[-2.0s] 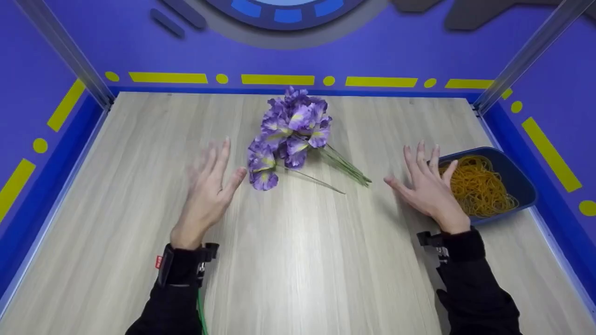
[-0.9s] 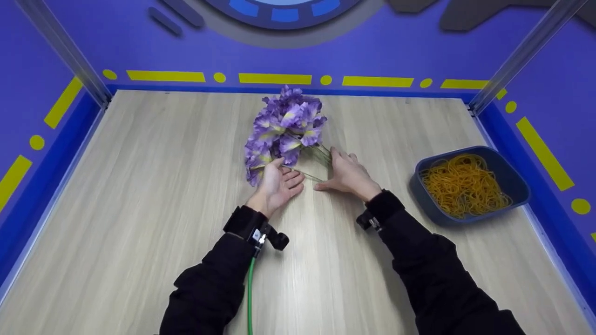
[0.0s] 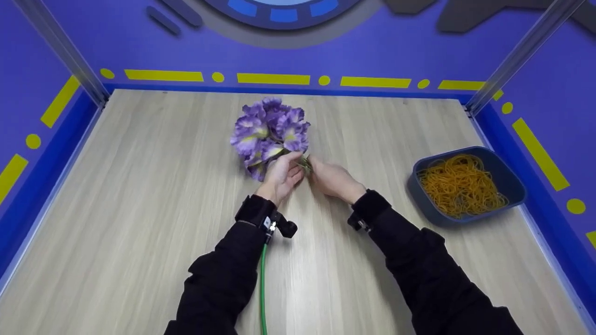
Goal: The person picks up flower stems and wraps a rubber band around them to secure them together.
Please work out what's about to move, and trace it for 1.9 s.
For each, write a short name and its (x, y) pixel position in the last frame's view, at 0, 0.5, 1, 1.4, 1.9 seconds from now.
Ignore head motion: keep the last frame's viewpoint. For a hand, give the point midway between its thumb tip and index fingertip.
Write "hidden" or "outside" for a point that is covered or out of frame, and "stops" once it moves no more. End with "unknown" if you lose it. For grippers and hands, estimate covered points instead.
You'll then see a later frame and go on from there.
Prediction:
bunch of purple flowers: (277, 144) (262, 144) (243, 139) (225, 139) (219, 138)
left hand: (305, 157) (282, 144) (265, 153) (245, 153) (241, 153)
right hand: (314, 173) (306, 188) (310, 202) (319, 204) (376, 174)

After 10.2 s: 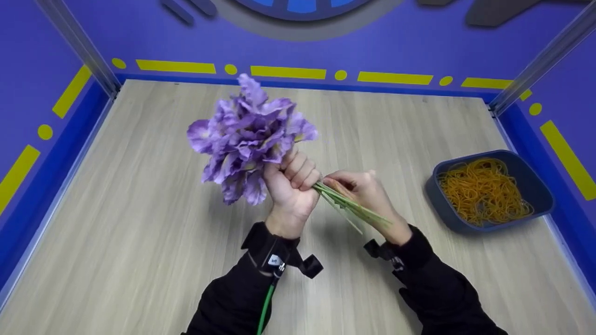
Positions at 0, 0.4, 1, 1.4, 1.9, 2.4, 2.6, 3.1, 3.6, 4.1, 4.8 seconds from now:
bunch of purple flowers: (267, 155) (248, 155) (249, 153) (249, 153) (246, 153) (228, 152) (248, 144) (263, 149) (224, 155) (208, 155) (258, 151)
yellow rubber band: (331, 191) (334, 188) (333, 193) (332, 193) (326, 192) (322, 192) (338, 197) (340, 204) (314, 191) (317, 187) (332, 212)
left hand: (289, 165) (270, 157) (269, 156) (270, 156) (270, 159) (260, 162) (274, 162) (286, 167) (258, 165) (247, 165) (287, 171)
right hand: (327, 186) (332, 183) (325, 204) (323, 208) (305, 210) (333, 220) (356, 191) (339, 180) (298, 231) (342, 218) (346, 186)

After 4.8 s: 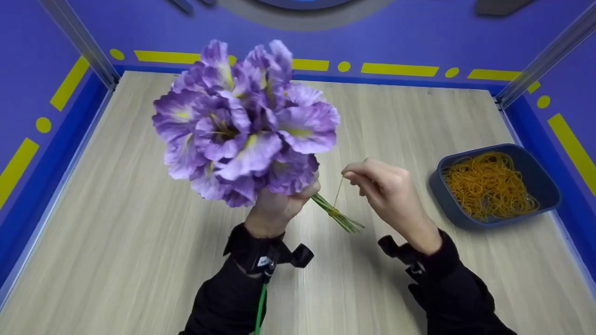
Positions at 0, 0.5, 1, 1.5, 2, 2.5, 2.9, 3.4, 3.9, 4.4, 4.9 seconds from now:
bunch of purple flowers: (258, 145) (233, 147) (209, 148) (199, 148) (183, 148) (256, 141) (234, 148) (200, 149) (205, 141) (205, 137) (232, 136)
yellow rubber band: (334, 207) (327, 196) (308, 181) (311, 183) (305, 178) (330, 208) (331, 194) (307, 178) (311, 178) (309, 180) (309, 192)
left hand: (288, 166) (260, 160) (247, 157) (243, 157) (239, 157) (294, 180) (263, 160) (248, 160) (243, 149) (238, 146) (250, 141)
right hand: (348, 180) (306, 206) (306, 223) (332, 220) (347, 218) (349, 181) (319, 192) (319, 208) (354, 190) (360, 191) (346, 205)

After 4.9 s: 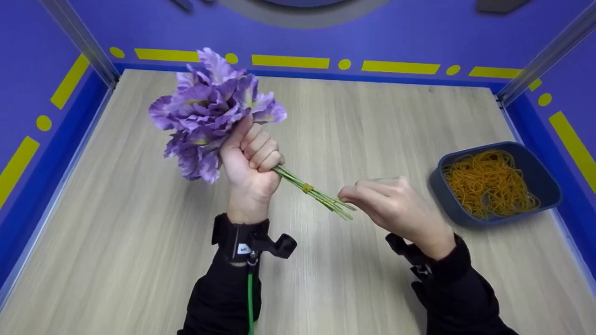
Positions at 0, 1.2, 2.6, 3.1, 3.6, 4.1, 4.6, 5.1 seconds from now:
bunch of purple flowers: (232, 133) (264, 136) (266, 132) (301, 120) (327, 119) (342, 132) (343, 136) (338, 137)
yellow rubber band: (309, 190) (329, 206) (327, 188) (323, 193) (333, 185) (339, 189) (339, 192) (334, 193)
left hand: (250, 138) (287, 147) (300, 146) (328, 147) (334, 153) (343, 161) (343, 166) (338, 166)
right hand: (346, 203) (341, 203) (329, 202) (326, 207) (332, 196) (341, 199) (343, 203) (341, 208)

